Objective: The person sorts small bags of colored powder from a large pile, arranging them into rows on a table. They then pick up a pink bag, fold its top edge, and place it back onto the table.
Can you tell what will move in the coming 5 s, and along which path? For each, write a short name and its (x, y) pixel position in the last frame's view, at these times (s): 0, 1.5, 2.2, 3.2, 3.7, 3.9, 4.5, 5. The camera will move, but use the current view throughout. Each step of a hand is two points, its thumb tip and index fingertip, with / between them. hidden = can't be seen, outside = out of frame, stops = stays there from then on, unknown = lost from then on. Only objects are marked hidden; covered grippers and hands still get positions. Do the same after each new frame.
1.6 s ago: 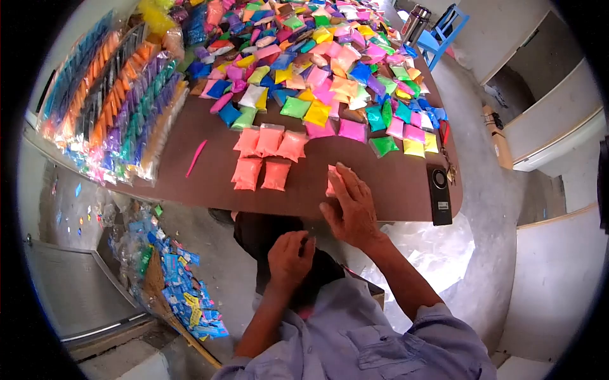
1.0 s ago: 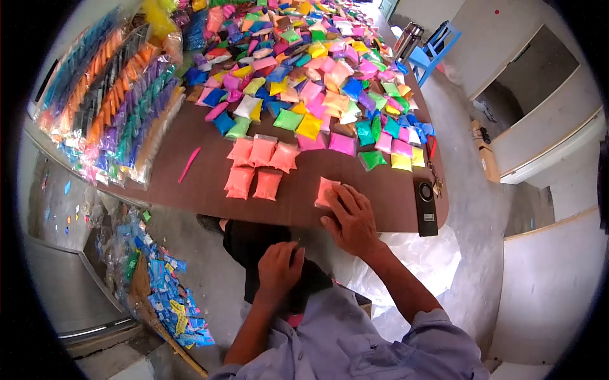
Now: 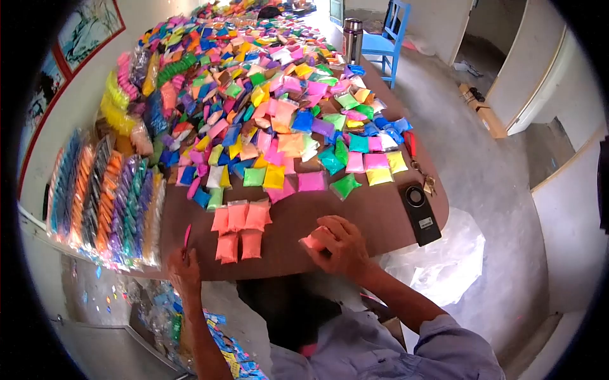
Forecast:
pink plastic knife tool: (187, 241) (173, 221) (319, 239) (312, 232) (309, 242) (307, 247) (304, 246) (308, 236)
small salmon-pink powder bag: (315, 240) (336, 233) (328, 238) (325, 237) stops
left hand: (188, 251)/(182, 249) (179, 231)/(177, 230) (316, 248)/(313, 246) (311, 241)/(308, 243) (310, 251)/(305, 253) (307, 256)/(302, 256) (303, 254)/(300, 255) (306, 241)/(302, 243)
right hand: (313, 245)/(316, 235) (338, 245)/(339, 230) (331, 249)/(331, 233) stops

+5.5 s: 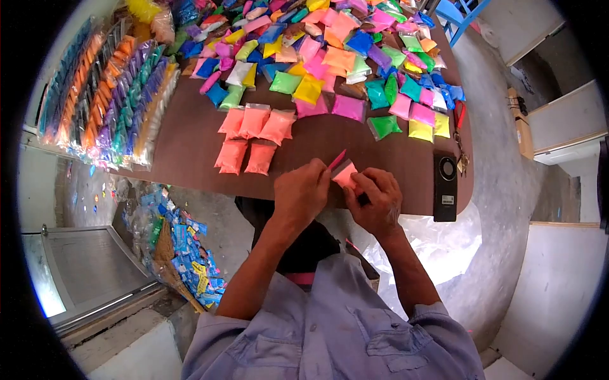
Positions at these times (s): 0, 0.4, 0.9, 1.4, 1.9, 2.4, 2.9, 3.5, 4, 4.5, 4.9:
pink plastic knife tool: (331, 165) (321, 176) (319, 175) (314, 177) (336, 178) (346, 170) (341, 174) (325, 171) (329, 168) (336, 166) (338, 175)
left hand: (328, 172)/(321, 172) (317, 183)/(311, 183) (315, 183)/(309, 184) (309, 189)/(304, 191) (331, 186)/(325, 185) (338, 177)/(333, 176) (334, 181)/(328, 181) (321, 177)/(315, 177) (326, 172)/(319, 174) (331, 170)/(324, 169) (331, 183)/(325, 181)
right hand: (349, 188)/(355, 175) (349, 188)/(356, 175) (350, 189)/(356, 173) (360, 181)/(361, 174) stops

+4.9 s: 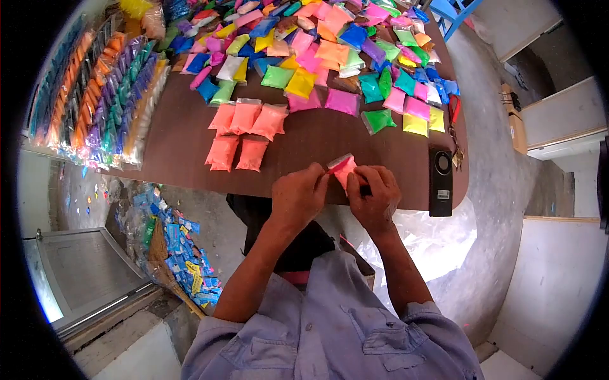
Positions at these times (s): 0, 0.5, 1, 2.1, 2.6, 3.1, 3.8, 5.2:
pink plastic knife tool: (332, 170) (328, 172) (328, 171) (327, 165) (188, 150) (163, 133) stops
small salmon-pink powder bag: (344, 171) (344, 171) (345, 172) (346, 171) (346, 174) (308, 178) (249, 155) (250, 151)
left hand: (325, 178)/(319, 177) (323, 179)/(317, 180) (325, 177)/(319, 178) (324, 172)/(315, 174) (185, 166)/(187, 166) (162, 141)/(163, 143) stops
right hand: (355, 175)/(361, 171) (357, 173)/(360, 173) (355, 175)/(361, 174) (355, 174)/(358, 171) (358, 181)/(356, 173) (311, 190)/(314, 183) (249, 165)/(253, 160) (244, 164)/(249, 153)

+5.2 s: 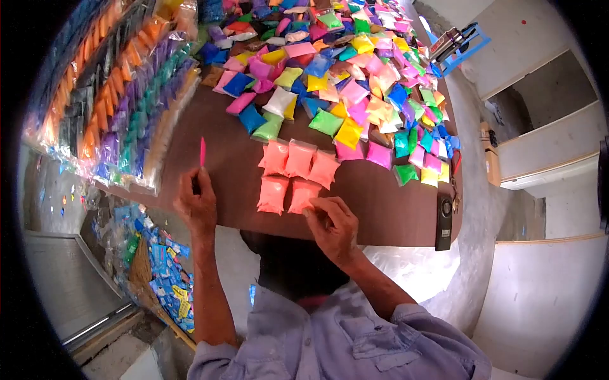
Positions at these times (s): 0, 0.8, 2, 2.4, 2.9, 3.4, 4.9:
pink plastic knife tool: (203, 161) (201, 157) (204, 164) (205, 167) (204, 165) (204, 165) (258, 192)
small salmon-pink powder bag: hidden (373, 66) (341, 211) (342, 209) (330, 206) (333, 205) (383, 220)
left hand: (201, 170)/(199, 170) (201, 169)/(200, 171) (204, 172)/(199, 171) (203, 172)/(199, 172) (203, 171)/(199, 172) (203, 171)/(200, 171) (390, 226)/(381, 223)
right hand: (306, 211)/(313, 201) (369, 68)/(372, 59) (357, 216)/(349, 218) (358, 216)/(346, 221) (343, 213)/(331, 218) (346, 215)/(337, 215) (391, 222)/(383, 217)

